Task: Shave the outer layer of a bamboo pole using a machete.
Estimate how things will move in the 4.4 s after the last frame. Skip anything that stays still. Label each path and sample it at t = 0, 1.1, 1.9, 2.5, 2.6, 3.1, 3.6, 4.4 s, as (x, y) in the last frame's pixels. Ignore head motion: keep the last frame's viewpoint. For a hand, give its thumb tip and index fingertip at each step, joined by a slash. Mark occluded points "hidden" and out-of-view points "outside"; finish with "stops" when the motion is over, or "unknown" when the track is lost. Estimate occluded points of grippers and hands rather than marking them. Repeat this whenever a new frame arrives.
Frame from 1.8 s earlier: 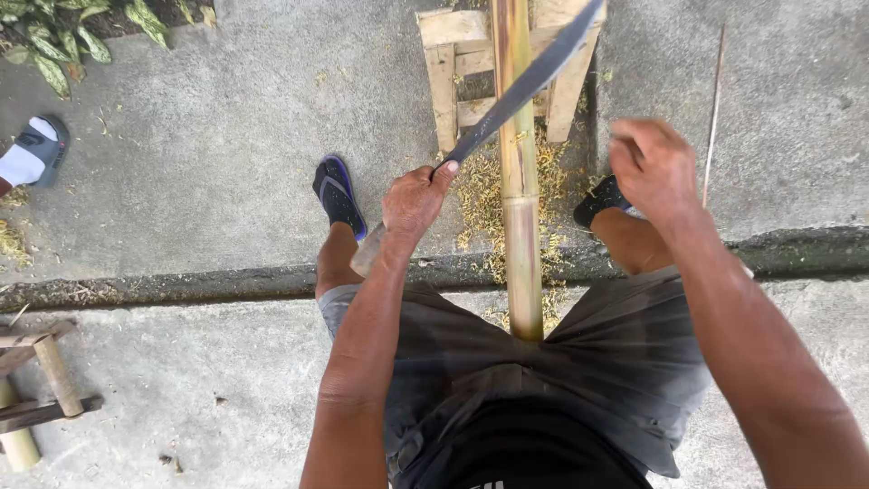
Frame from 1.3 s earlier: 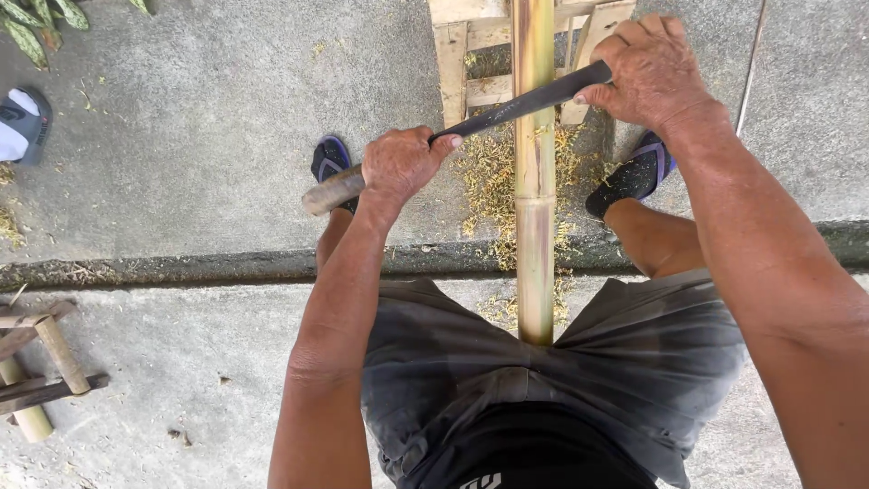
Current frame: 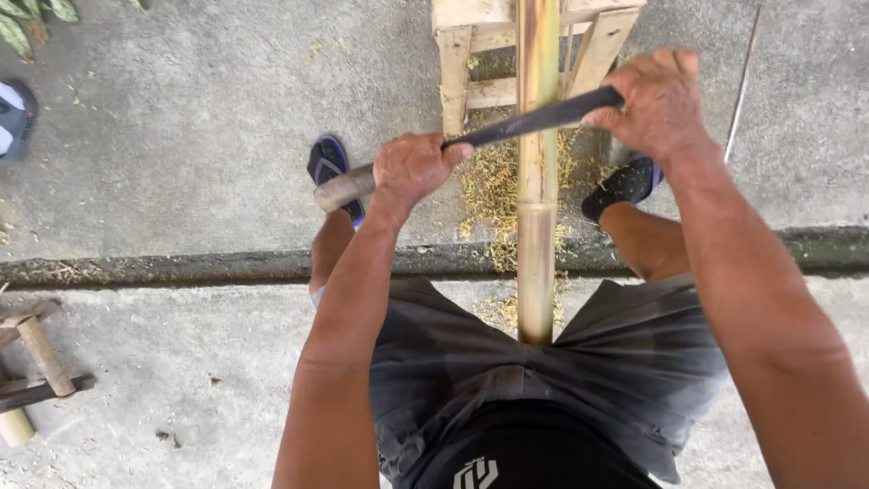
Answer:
machete with wooden handle: (489, 134) (494, 165) (490, 129) (485, 104) (489, 110) (486, 108) (491, 160) (486, 136)
left hand: (472, 144)/(438, 157) (463, 181)/(442, 191) (463, 148)/(435, 165) (462, 133)/(434, 151) (464, 138)/(435, 153) (468, 125)/(436, 139) (470, 167)/(433, 182) (469, 151)/(432, 165)
right hand: (585, 127)/(604, 106) (566, 153)/(585, 119) (570, 112)/(590, 96) (571, 93)/(599, 83) (571, 91)/(593, 73) (583, 102)/(596, 82) (578, 145)/(595, 125) (575, 122)/(597, 108)

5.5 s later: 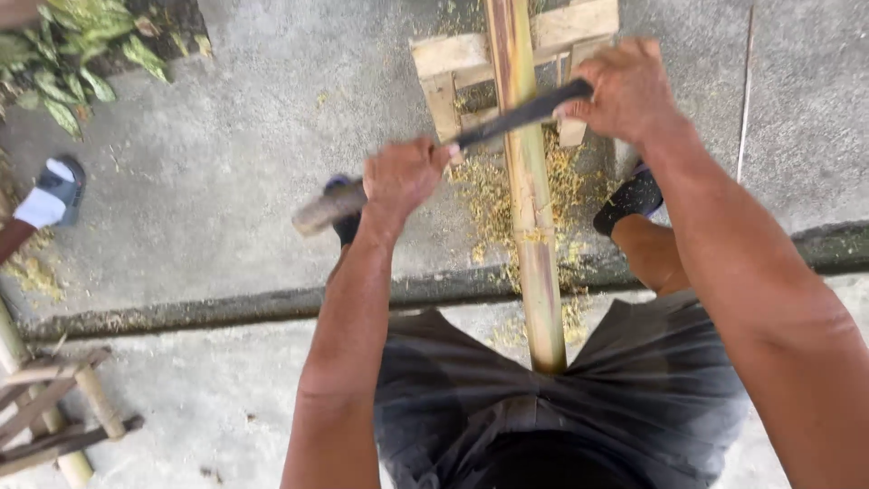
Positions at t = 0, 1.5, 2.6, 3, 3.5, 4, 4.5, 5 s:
machete with wooden handle: (474, 137) (486, 212) (485, 179) (497, 180) (497, 204) (505, 197) (500, 185) (495, 197)
left hand: (457, 150)/(435, 165) (460, 223)/(437, 235) (461, 196)/(436, 206) (469, 202)/(455, 209) (472, 221)/(446, 225) (481, 228)/(455, 229) (487, 215)/(457, 223) (482, 212)/(452, 221)
right hand: (562, 121)/(576, 95) (559, 193)/(583, 172) (558, 169)/(588, 147) (555, 171)/(585, 152) (579, 175)/(603, 154) (584, 182)/(598, 170) (580, 173)/(599, 152) (583, 205)/(600, 196)

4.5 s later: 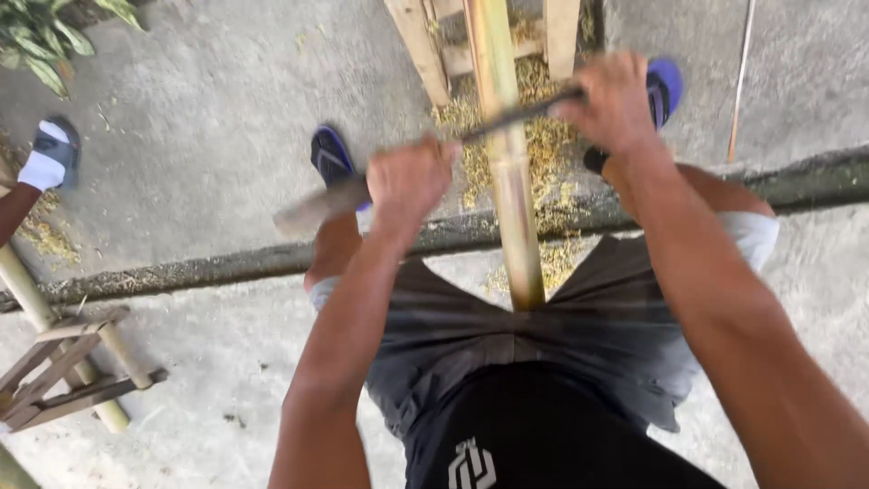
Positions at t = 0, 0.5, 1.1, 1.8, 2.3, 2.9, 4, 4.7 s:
machete with wooden handle: (472, 136) (470, 151) (471, 162) (481, 155) (470, 187) (465, 144) (468, 166) (382, 286)
left hand: (457, 164)/(431, 176) (456, 165)/(431, 178) (457, 176)/(437, 191) (451, 183)/(446, 191) (454, 191)/(429, 201) (439, 157)/(418, 178) (454, 180)/(432, 189) (374, 333)/(369, 352)
right hand: (553, 121)/(573, 98) (559, 154)/(577, 144) (551, 156)/(572, 136) (533, 153)/(557, 124) (543, 169)/(561, 148) (545, 129)/(558, 83) outside/(691, 487) (481, 220)/(516, 167)

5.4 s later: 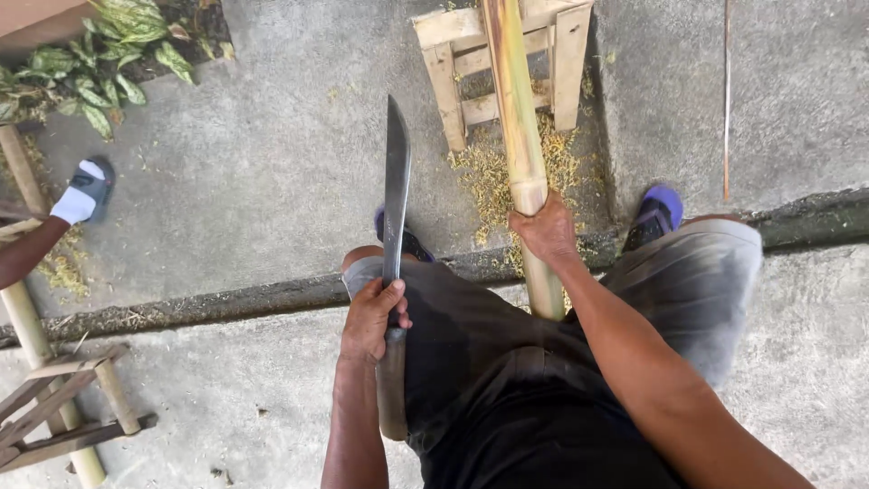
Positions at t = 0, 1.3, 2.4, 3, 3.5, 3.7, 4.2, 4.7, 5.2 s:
machete with wooden handle: (392, 258) (428, 183) (420, 208) (425, 223) (410, 216) (402, 178) (500, 180) (499, 199) (497, 213)
long yellow-green bamboo pole: (524, 158) (489, 65) (488, 102) (508, 159) (496, 163) (509, 162) stops
left hand: (401, 277)/(401, 285) (439, 187)/(437, 195) (435, 210)/(433, 215) (439, 229)/(439, 231) (411, 216)/(422, 224) (405, 201)/(419, 210) (483, 194)/(464, 201) (486, 207)/(462, 216) (487, 218)/(462, 223)
right hand: (512, 218)/(541, 203) (470, 147)/(516, 139) (475, 179)/(511, 148) (500, 268)/(519, 240) (492, 211)/(513, 187) (527, 195)/(531, 181) (560, 169)/(560, 127) (553, 195)/(576, 179) (558, 209)/(574, 187)

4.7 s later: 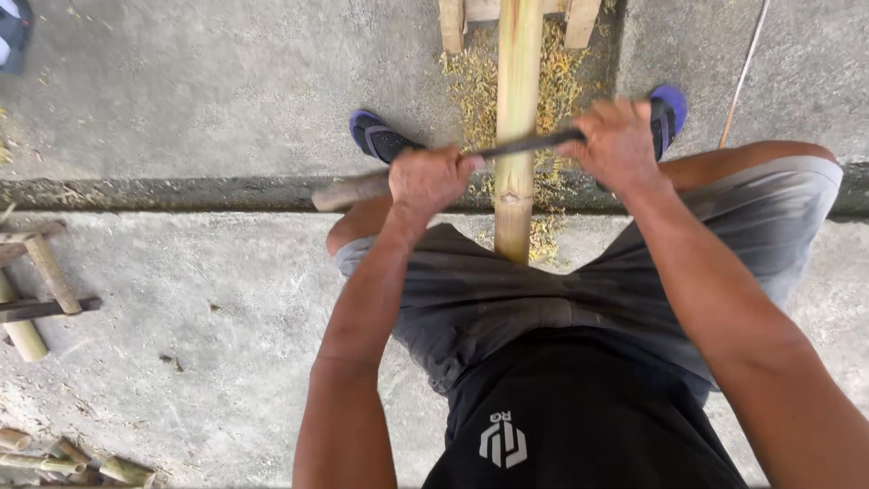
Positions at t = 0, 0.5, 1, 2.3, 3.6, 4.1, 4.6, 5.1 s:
machete with wooden handle: (494, 151) (490, 167) (496, 158) (503, 174) (504, 151) (503, 190) (501, 164) (499, 168)
left hand: (480, 159)/(450, 166) (480, 172)/(450, 174) (484, 176)/(454, 181) (485, 183)/(460, 184) (488, 161)/(455, 173) (488, 195)/(456, 204) (490, 169)/(460, 175) (480, 178)/(456, 182)
right hand: (552, 154)/(579, 138) (557, 171)/(577, 148) (561, 176)/(579, 151) (564, 191)/(583, 167) (566, 160)/(592, 139) (564, 194)/(588, 171) (564, 175)/(598, 158) (567, 183)/(582, 155)

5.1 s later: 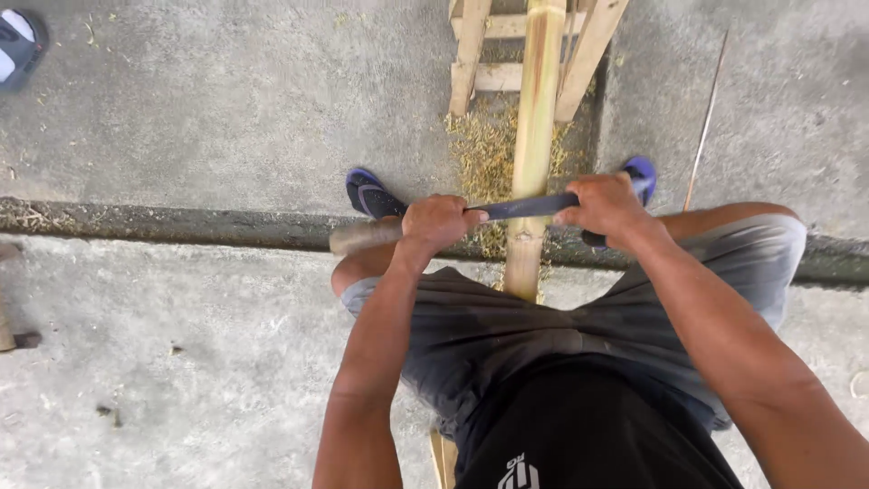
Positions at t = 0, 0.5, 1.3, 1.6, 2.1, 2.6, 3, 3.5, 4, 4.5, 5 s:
machete with wooden handle: (498, 211) (327, 218) (338, 240) (340, 241) (352, 251) (361, 243) (374, 243) (379, 253) (395, 242) (373, 237) (370, 211)
long yellow-green bamboo pole: (532, 149) (527, 159) (523, 174) (519, 173) (507, 175) (522, 168) (524, 153) (520, 142) (524, 144) (520, 134) (516, 118)
left hand: (485, 215)/(460, 219) (348, 229)/(350, 241) (345, 235)/(348, 241) (347, 236)/(350, 242) (357, 241)/(358, 247) (370, 234)/(371, 243) (384, 232)/(385, 237) (383, 240)/(386, 242) (404, 230)/(406, 234) (381, 226)/(379, 229) (377, 198)/(376, 201)
right hand: (555, 229)/(566, 208) (510, 215)/(523, 215) (518, 245)/(524, 239) (512, 247)/(521, 239) (484, 264)/(517, 254) (491, 269)/(517, 263) (492, 268)/(524, 261) (492, 265)/(528, 260) (489, 272)/(528, 256) (499, 255)/(533, 245) (485, 244)/(528, 229)

